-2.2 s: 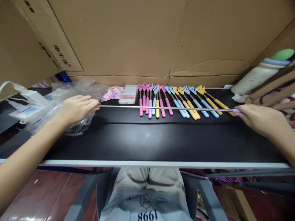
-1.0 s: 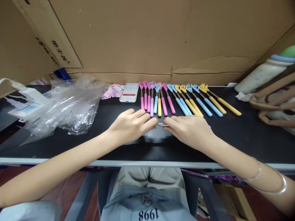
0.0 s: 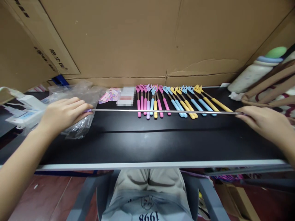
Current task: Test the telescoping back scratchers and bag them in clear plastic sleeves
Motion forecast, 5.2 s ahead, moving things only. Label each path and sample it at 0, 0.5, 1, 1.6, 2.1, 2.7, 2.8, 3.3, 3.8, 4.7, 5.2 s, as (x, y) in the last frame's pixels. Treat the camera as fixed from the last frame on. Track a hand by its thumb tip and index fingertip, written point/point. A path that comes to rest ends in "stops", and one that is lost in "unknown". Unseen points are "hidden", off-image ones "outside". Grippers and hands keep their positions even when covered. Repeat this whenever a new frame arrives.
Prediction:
purple telescoping back scratcher: (170, 112) (171, 106) (168, 118) (167, 125) (166, 119) (170, 114) (170, 114) (172, 114) (168, 118) (166, 125) (170, 113)
left hand: (92, 110)/(90, 110) (86, 106)/(86, 104) (132, 115)/(126, 118) (153, 123)/(147, 125) (128, 118)/(122, 118) (90, 113)/(85, 114) (90, 112)/(86, 113) (96, 115)/(91, 114) (125, 121)/(118, 121) (156, 125)/(148, 126) (115, 111)/(109, 112)
right hand: (235, 116)/(235, 114) (241, 110)/(246, 108) (190, 118)/(197, 119) (165, 125)/(165, 122) (188, 119)/(192, 119) (235, 115)/(234, 113) (237, 115)/(234, 111) (234, 119)/(235, 114) (199, 118)/(202, 119) (161, 125)/(165, 124) (209, 115)/(215, 115)

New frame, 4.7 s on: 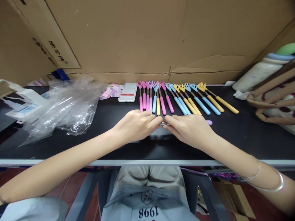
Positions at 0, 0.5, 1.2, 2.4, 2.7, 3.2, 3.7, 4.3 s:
purple telescoping back scratcher: (170, 123) (173, 111) (177, 109) (174, 103) stops
left hand: (159, 123)/(151, 123) (117, 108)/(111, 109) (100, 109)/(96, 108) (98, 105)/(95, 104) (97, 106)/(95, 105) (98, 105)/(92, 107) (98, 105)/(95, 104) (99, 107)/(96, 105)
right hand: (164, 123)/(168, 122) (213, 113)/(220, 114) (244, 113)/(244, 110) (234, 104)/(236, 103) (234, 106)/(235, 104) stops

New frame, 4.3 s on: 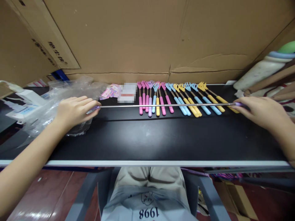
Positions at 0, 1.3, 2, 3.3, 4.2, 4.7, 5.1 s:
purple telescoping back scratcher: (172, 105) (172, 107) (173, 117) (169, 118) (168, 113) (170, 110) (171, 108)
left hand: (98, 107)/(96, 105) (105, 109)/(105, 108) (146, 115)/(141, 115) (154, 117)/(146, 115) (133, 112)/(126, 111) (121, 109)/(116, 107) (106, 107)/(101, 105)
right hand: (233, 107)/(236, 106) (223, 110)/(227, 107) (186, 119)/(188, 118) (163, 118)/(171, 119) (178, 114)/(188, 115) (194, 112)/(202, 112) (209, 112)/(217, 111)

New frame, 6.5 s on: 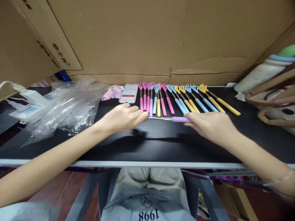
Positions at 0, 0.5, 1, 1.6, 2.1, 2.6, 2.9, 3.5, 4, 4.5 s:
purple telescoping back scratcher: (171, 120) (169, 124) (172, 108) (174, 107) (170, 107) (168, 123) (166, 119) (167, 114) (169, 109) (169, 106)
left hand: (144, 115)/(138, 117) (158, 123)/(150, 123) (101, 104)/(93, 106) (93, 105)/(91, 102) (96, 102)/(90, 104) (151, 121)/(141, 123) (151, 116)/(147, 116) (134, 112)/(124, 110) (87, 106)/(81, 109) (86, 104)/(85, 105)
right hand: (186, 121)/(190, 121) (167, 125)/(168, 123) (226, 109)/(232, 109) (240, 113)/(243, 110) (230, 112)/(238, 113) (174, 122)/(180, 121) (170, 120)/(172, 117) (186, 116)/(196, 118) (232, 111)/(247, 114) (233, 108)/(244, 112)

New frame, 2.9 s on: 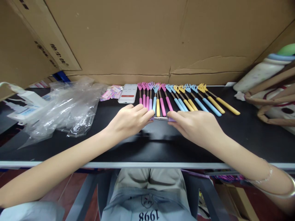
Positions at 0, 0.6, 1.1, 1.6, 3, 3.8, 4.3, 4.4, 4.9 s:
purple telescoping back scratcher: (166, 119) (166, 114) (169, 109) (168, 106) (170, 116) (173, 105) (172, 106) (173, 107) (169, 123)
left hand: (151, 116)/(147, 116) (133, 113)/(123, 110) (85, 106)/(80, 109) (85, 104)/(84, 105) (147, 115)/(138, 115) (94, 102)/(88, 98) (95, 101)/(88, 102) (105, 103)/(96, 104) (154, 122)/(147, 124)
right hand: (170, 120)/(172, 117) (185, 116)/(195, 118) (231, 110)/(247, 114) (233, 108)/(244, 111) (179, 117)/(189, 118) (240, 114)/(244, 112) (237, 111)/(245, 114) (227, 112)/(235, 114) (175, 124)/(181, 126)

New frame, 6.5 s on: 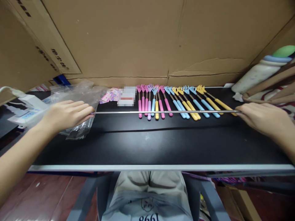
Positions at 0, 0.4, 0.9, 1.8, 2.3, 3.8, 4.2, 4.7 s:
purple telescoping back scratcher: (171, 112) (170, 114) (169, 126) (172, 115) (175, 111) (171, 132) (179, 116) (183, 111)
left hand: (94, 112)/(84, 114) (106, 113)/(99, 113) (150, 125)/(142, 127) (114, 115)/(104, 115) (94, 111)/(87, 112) (160, 131)/(150, 132) (116, 114)/(108, 114) (101, 112)/(92, 111)
right hand: (235, 112)/(240, 113) (222, 114)/(224, 115) (172, 126)/(175, 127) (216, 116)/(220, 115) (237, 117)/(241, 113) (172, 129)/(173, 132) (228, 118)/(233, 116) (253, 112)/(253, 111)

